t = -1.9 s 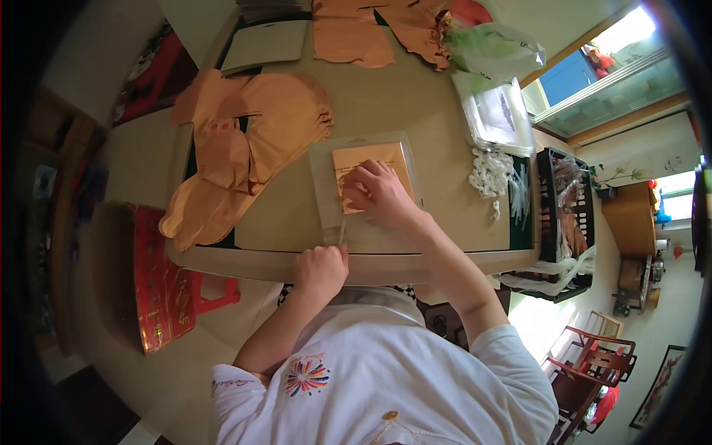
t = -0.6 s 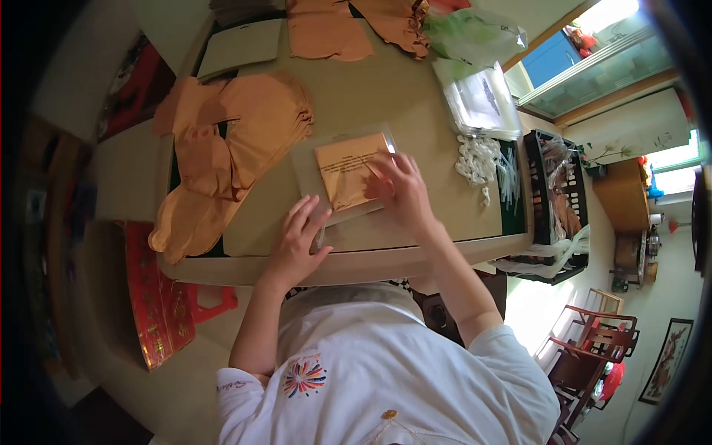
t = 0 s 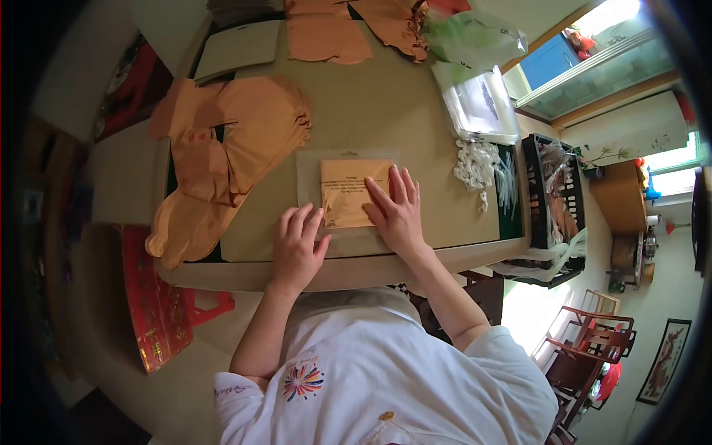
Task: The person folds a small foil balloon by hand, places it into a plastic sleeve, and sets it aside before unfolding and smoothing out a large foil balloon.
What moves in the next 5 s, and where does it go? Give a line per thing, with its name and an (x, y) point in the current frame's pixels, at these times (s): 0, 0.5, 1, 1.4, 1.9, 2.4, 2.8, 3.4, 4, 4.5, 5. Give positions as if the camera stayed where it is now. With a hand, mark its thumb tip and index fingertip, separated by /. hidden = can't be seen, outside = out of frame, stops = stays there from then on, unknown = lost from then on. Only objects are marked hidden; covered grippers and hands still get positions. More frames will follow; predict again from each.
clear plastic sleeve with folded foil balloon: (353, 192) (365, 192) (359, 186) (356, 185) (357, 184) (356, 183) (358, 183) (362, 178) (366, 182) (366, 178) (369, 184)
left hand: (324, 238)/(323, 210) (361, 254)/(365, 246) (396, 246)/(398, 241) (393, 243)/(393, 241) (399, 246)/(400, 240) (400, 243)/(399, 239) (398, 238)/(394, 239) (111, 163)/(114, 160) (166, 156)/(171, 157) (136, 149)/(134, 145) (324, 237)/(324, 223)
right hand: (371, 206)/(373, 179) (410, 239)/(418, 237) (405, 227)/(404, 233) (404, 227)/(404, 232) (405, 226)/(404, 232) (404, 225)/(404, 231) (408, 225)/(405, 230) (406, 223)/(407, 229) (407, 224)/(409, 230) (408, 244)/(407, 214) (414, 224)/(417, 222)

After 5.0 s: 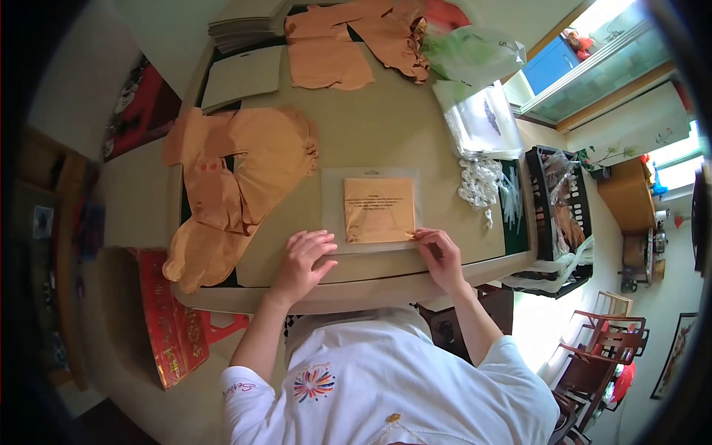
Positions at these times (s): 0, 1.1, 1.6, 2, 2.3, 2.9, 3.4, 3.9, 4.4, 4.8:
clear plastic sleeve with folded foil balloon: (376, 210) (375, 209) (375, 209) (375, 209) (375, 209) (375, 209) (375, 210) (349, 232) (127, 334) hidden
red cardboard box: (150, 315) (150, 315) (150, 315) (150, 307) (163, 311) (196, 352) (177, 363) (185, 359) stops
red plastic stool: (226, 326) (226, 326) (221, 307) (224, 296) (237, 302) (256, 309) (240, 331) stops
left hand: (335, 263)/(335, 250) (244, 342)/(246, 340) (219, 337)/(218, 337) (225, 329)/(225, 329) (239, 328)/(239, 329) (274, 341)/(272, 341) (198, 353)/(178, 343) (193, 349)/(168, 339) (112, 371)/(110, 364) (167, 329)/(169, 327)
right hand: (421, 247)/(423, 245) (443, 235)/(442, 217) (443, 232)/(439, 221) (440, 235)/(435, 224) (440, 233)/(436, 222) (438, 232)/(435, 218) (409, 173)/(407, 149) (388, 215)/(393, 198) (332, 240)/(323, 225) (382, 227)/(378, 221)

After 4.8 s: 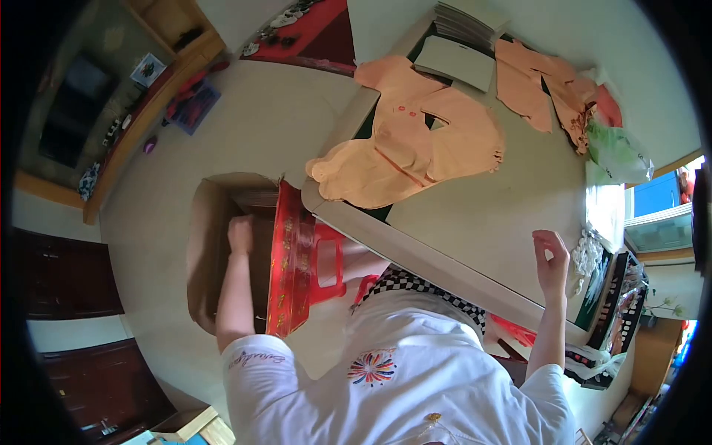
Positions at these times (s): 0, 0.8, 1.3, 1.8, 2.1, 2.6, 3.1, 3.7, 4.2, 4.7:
rose gold letter A foil balloon: (421, 142) (428, 145) (430, 148) (438, 137) (442, 133) (445, 119) (536, 81) (522, 204) (523, 200) (536, 181)
left hand: (248, 221)/(250, 221) (343, 179)/(342, 163) (391, 160)/(369, 136) (455, 160)/(449, 136) (430, 148)/(428, 141) (463, 170)/(462, 147) (461, 162)/(455, 134) (492, 175)/(512, 151) (493, 159)/(494, 149) (502, 154)/(513, 136)
right hand: (539, 239)/(537, 234) (473, 136)/(480, 121) (468, 142)/(474, 132) (470, 130)/(472, 127) (471, 119)/(473, 118) (482, 116)/(487, 114) (605, 97)/(606, 101) (536, 246)/(537, 247) (574, 208)/(578, 207) (573, 213)/(590, 198)

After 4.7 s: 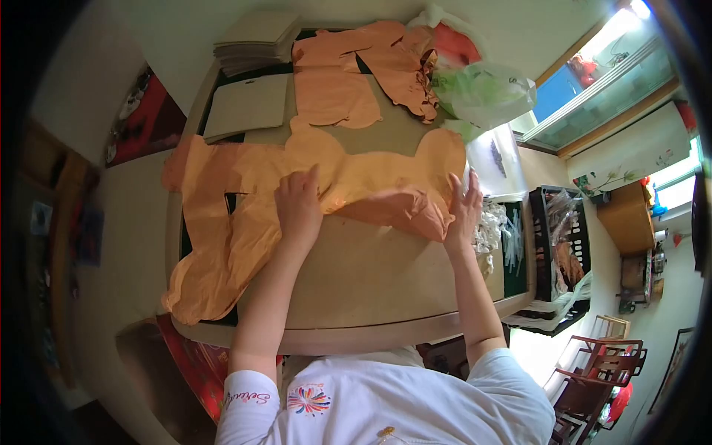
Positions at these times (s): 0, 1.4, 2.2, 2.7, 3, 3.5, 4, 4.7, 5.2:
rose gold letter A foil balloon: (378, 189) (403, 209) stops
large rose gold foil balloon: (405, 73) (401, 71) (404, 72) (406, 71) (422, 51) (461, 37) (484, 43) (564, 50) (390, 187)
left hand: (316, 192)/(317, 168) (409, 124)/(417, 106) (400, 102)/(397, 74) (387, 65)/(396, 71) (398, 83)/(391, 64) (399, 85)/(393, 87) (393, 84)/(384, 78) (418, 88)/(416, 100) (365, 234)/(360, 216)
right hand: (440, 200)/(454, 175) (423, 59)/(428, 56) (428, 82)/(429, 81) (424, 59)/(429, 65) (464, 20)/(464, 21) outside (620, 34)/(622, 26) (586, 63)/(588, 54) (446, 217)/(444, 202)

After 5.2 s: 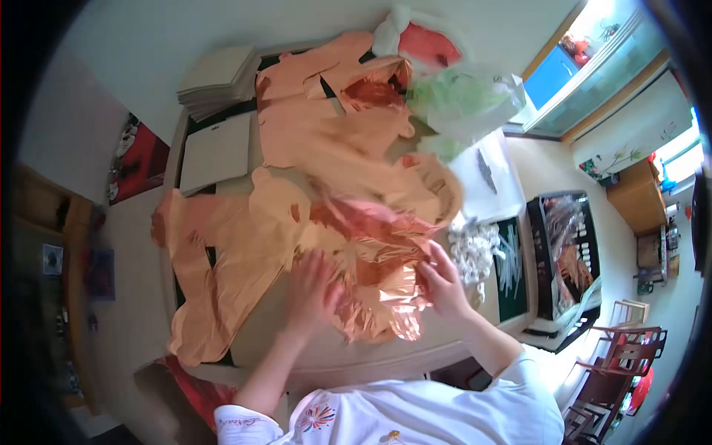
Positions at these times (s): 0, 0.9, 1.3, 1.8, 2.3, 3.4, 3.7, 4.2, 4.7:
large rose gold foil balloon: (362, 228) (318, 293) (335, 274) (346, 277) (351, 274) (350, 267) stops
left hand: (335, 284)/(329, 265) (318, 339)/(320, 324) (308, 345)/(310, 331) (330, 322)/(330, 301) (330, 290)/(328, 262) (349, 301)/(344, 271) (352, 294)/(354, 264) unknown
right hand: (421, 259)/(420, 239) (308, 252)/(319, 232) (361, 191)/(369, 189) (392, 227)/(401, 203) (405, 224)/(404, 207) (419, 235)/(420, 214) (414, 232)/(414, 214) (411, 236)/(410, 218) (418, 226)/(423, 205)

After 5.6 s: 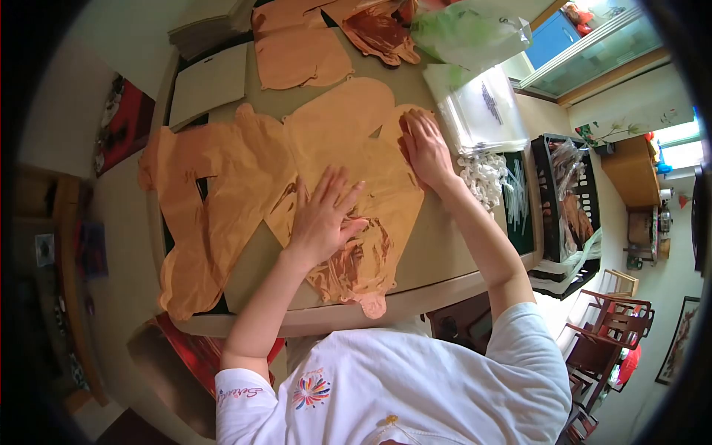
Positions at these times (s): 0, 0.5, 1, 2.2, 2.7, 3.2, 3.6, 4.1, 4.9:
wide rose gold foil balloon: (297, 48) (297, 48) (292, 36) (294, 40) (292, 4) outside outside outside (408, 111)
left hand: (362, 222)/(360, 183) (359, 236)/(366, 197) (288, 83)/(292, 72) (283, 68)/(280, 66) (290, 78)/(285, 69) (292, 67)/(286, 37) (295, 61)/(283, 38) outside (355, 114)/(359, 39)
right hand: (408, 133)/(411, 113) (406, 137)/(410, 116) (325, 78)/(317, 60) (298, 67)/(299, 66) outside outside unknown

